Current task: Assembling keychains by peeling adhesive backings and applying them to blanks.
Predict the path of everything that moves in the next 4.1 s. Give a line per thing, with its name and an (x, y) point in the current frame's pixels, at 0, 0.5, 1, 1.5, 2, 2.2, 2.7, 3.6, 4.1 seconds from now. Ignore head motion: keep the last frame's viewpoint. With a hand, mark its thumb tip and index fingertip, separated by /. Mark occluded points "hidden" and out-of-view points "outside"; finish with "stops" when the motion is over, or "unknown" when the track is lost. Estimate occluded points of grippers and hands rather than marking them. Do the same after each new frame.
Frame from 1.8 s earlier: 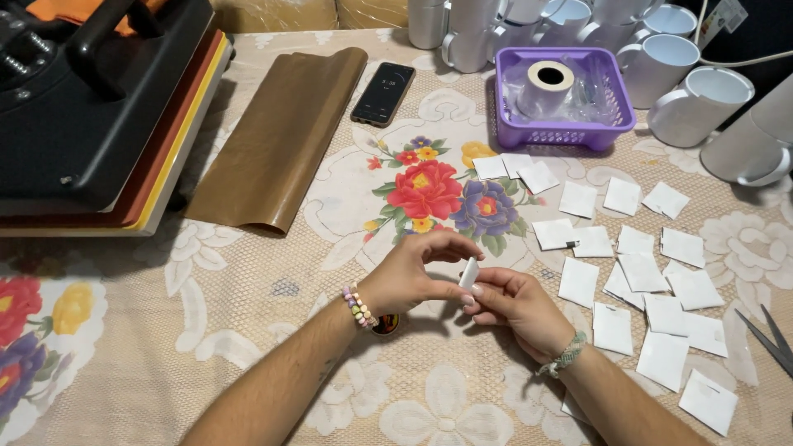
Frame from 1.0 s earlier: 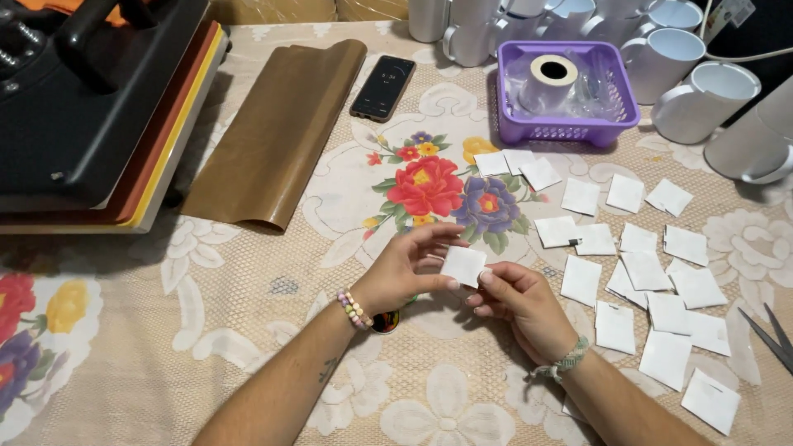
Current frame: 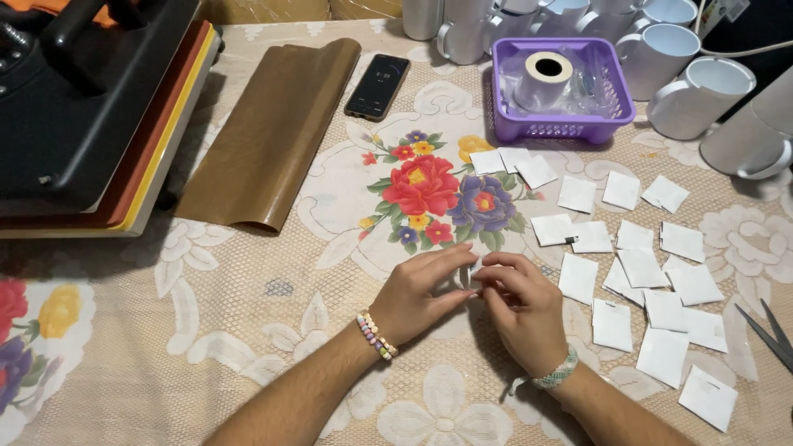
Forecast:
white paper wrapper: (468, 276) (471, 273) (475, 275) (474, 278) (474, 275) (474, 274) (476, 262) (466, 284) (441, 258)
left hand: (471, 295)/(476, 256) (463, 280)/(479, 251) (466, 282)/(483, 250) (458, 271)/(474, 254) (459, 270)/(472, 254) (463, 274)/(469, 252) (461, 273)/(456, 267) (455, 268)/(458, 264) (431, 247)/(433, 244)

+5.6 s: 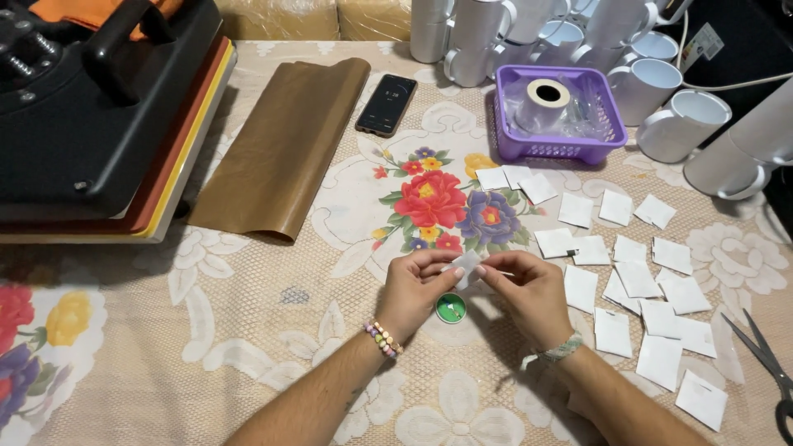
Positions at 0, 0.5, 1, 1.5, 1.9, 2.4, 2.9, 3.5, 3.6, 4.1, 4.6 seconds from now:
white paper wrapper: (465, 269) (507, 226) (705, 93) hidden hidden hidden hidden hidden hidden hidden hidden
white paper wrapper: (580, 287) (580, 287) (580, 287) (580, 287) (579, 292) (576, 293) (469, 298) (464, 303) (462, 300) (452, 303) (445, 308)
left hand: (463, 272)/(460, 254) (463, 268)/(458, 245) (445, 256)/(449, 247) (447, 262)/(450, 253) (439, 253)/(443, 245) (428, 263)/(432, 251) (465, 312)/(462, 284) (461, 323)/(456, 273) (460, 320)/(453, 271) (458, 304)/(451, 273) (457, 303)/(457, 293)
right hand: (476, 269)/(482, 261) (527, 229)/(532, 215) (729, 87)/(717, 80) (712, 102)/(697, 95) (585, 309)/(574, 273) (579, 293)/(578, 273) (489, 305)/(485, 287) (493, 302)/(490, 271) (494, 300)/(491, 264) (481, 310)/(485, 288) (485, 318)/(470, 307)

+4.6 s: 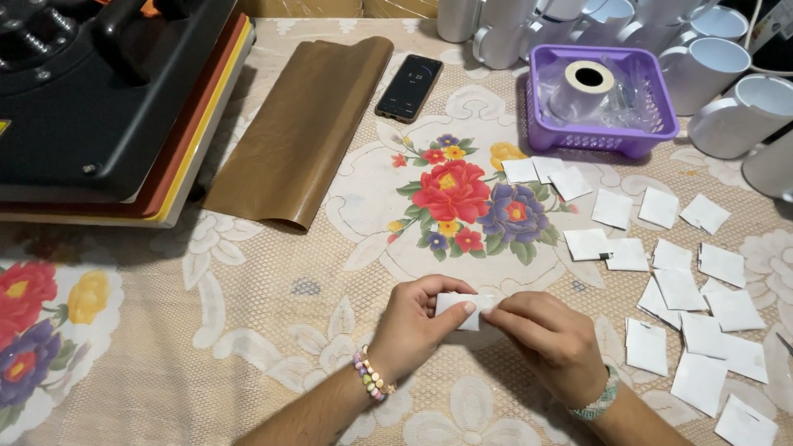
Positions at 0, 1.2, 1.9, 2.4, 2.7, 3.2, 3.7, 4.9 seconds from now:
white paper wrapper: (461, 311) (463, 319) (465, 317) (462, 308) (469, 297) (464, 297) (416, 248) (458, 282)
dark green dog-tag blank: hidden hidden hidden hidden hidden (492, 307) (468, 273) hidden
left hand: (474, 307)/(475, 296) (474, 314)/(478, 305) (472, 312)/(474, 297) (471, 308)/(470, 285) (481, 334)/(466, 277) (479, 330)/(469, 272) (433, 268)/(413, 219) (472, 311)/(458, 262)
right hand: (504, 327)/(488, 314) (496, 325)/(488, 318) (518, 328)/(514, 321) (492, 317)/(497, 311) (497, 310)/(489, 295) (493, 326)/(477, 290) (476, 275)/(479, 252) (487, 273)/(477, 275)

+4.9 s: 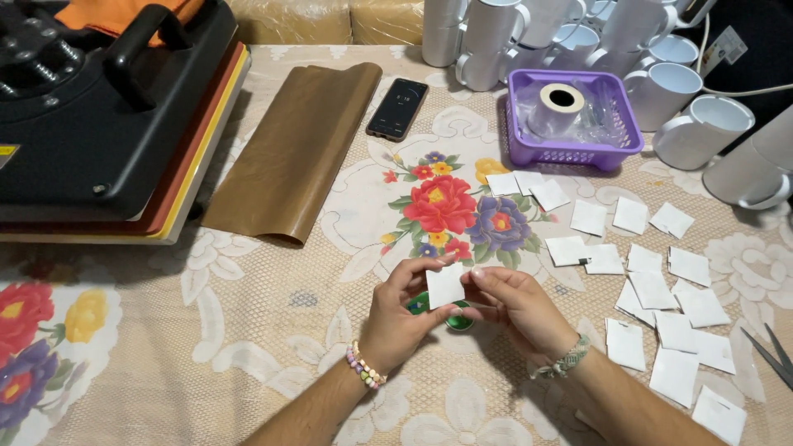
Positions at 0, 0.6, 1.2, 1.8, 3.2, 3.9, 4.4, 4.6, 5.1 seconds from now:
white paper wrapper: (446, 285) (453, 292) (733, 96) hidden hidden hidden hidden hidden hidden
white paper wrapper: (589, 409) (589, 409) (589, 409) hidden (471, 315) (449, 301) stops
left hand: (460, 312)/(446, 267) (464, 319)/(453, 271) (430, 279)/(424, 252) (427, 278)/(422, 253) (463, 316)/(462, 287) (452, 308)/(444, 288) (459, 317)/(456, 293) (459, 314)/(455, 292) (456, 312)/(453, 290)
right hand: (473, 278)/(464, 280) (469, 297)/(473, 275) (766, 97)/(750, 81) (726, 114)/(705, 108) (493, 323)/(487, 309) (470, 321)/(471, 303) (473, 317)/(471, 301) stops

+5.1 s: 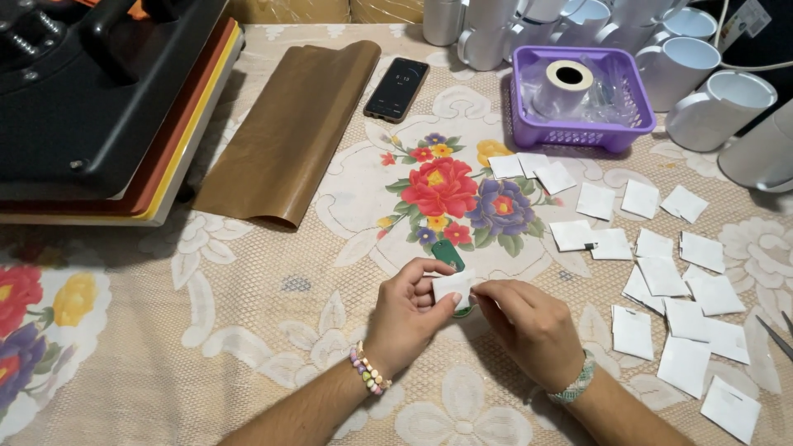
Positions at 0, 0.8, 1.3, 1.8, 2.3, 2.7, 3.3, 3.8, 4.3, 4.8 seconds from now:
white paper wrapper: (452, 290) (455, 291) (458, 295) (457, 293) (458, 296) (458, 296) (456, 291) (458, 287) (459, 290) (456, 259)
left hand: (459, 298)/(456, 276) (461, 301)/(458, 274) (463, 303)/(461, 277) (459, 302)/(459, 273) (461, 302)/(459, 276) (460, 303)/(459, 274) (458, 301)/(457, 276) (457, 294)/(453, 266) (469, 313)/(466, 266) (441, 275)/(451, 253)
right hand: (481, 302)/(479, 291) (476, 307)/(492, 282) (479, 305)/(496, 280) (476, 303)/(488, 283) (476, 305)/(495, 278) (473, 305)/(493, 275) (472, 297)/(474, 292) (485, 289)/(485, 296) (486, 287)/(485, 288) (508, 262)/(497, 258)

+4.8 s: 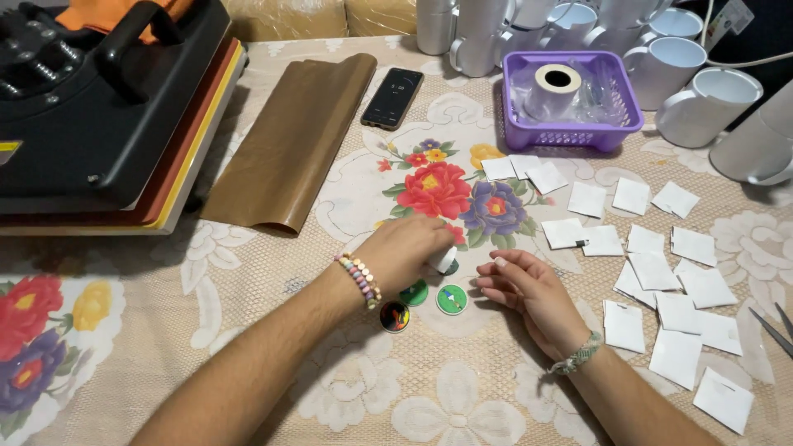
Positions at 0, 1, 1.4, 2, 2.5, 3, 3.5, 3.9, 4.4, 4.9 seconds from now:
white paper wrapper: (444, 258) (475, 270) (484, 262) (732, 51) hidden hidden hidden hidden hidden hidden
white paper-wrapped blank with dark corner: (564, 233) (564, 233) (564, 233) (564, 233) (564, 233) (560, 237) (555, 236) (452, 289) (452, 287) (455, 293)
left hand: (432, 275)/(441, 253) (467, 287)/(478, 247) (484, 272)/(486, 241) (424, 212)/(417, 192) (413, 214)/(410, 192) (407, 220)/(406, 199) (413, 231)/(414, 206) (440, 292)/(442, 268) (440, 302)/(445, 272) (442, 300)/(444, 277)
right hand: (496, 260)/(487, 257) (468, 279)/(475, 263) (502, 254)/(497, 253) (766, 38)/(744, 47) (722, 75)/(710, 72) (568, 257)/(563, 220) (558, 260)/(564, 221) (456, 313)/(462, 252) (466, 299)/(465, 286) (463, 301)/(457, 292)

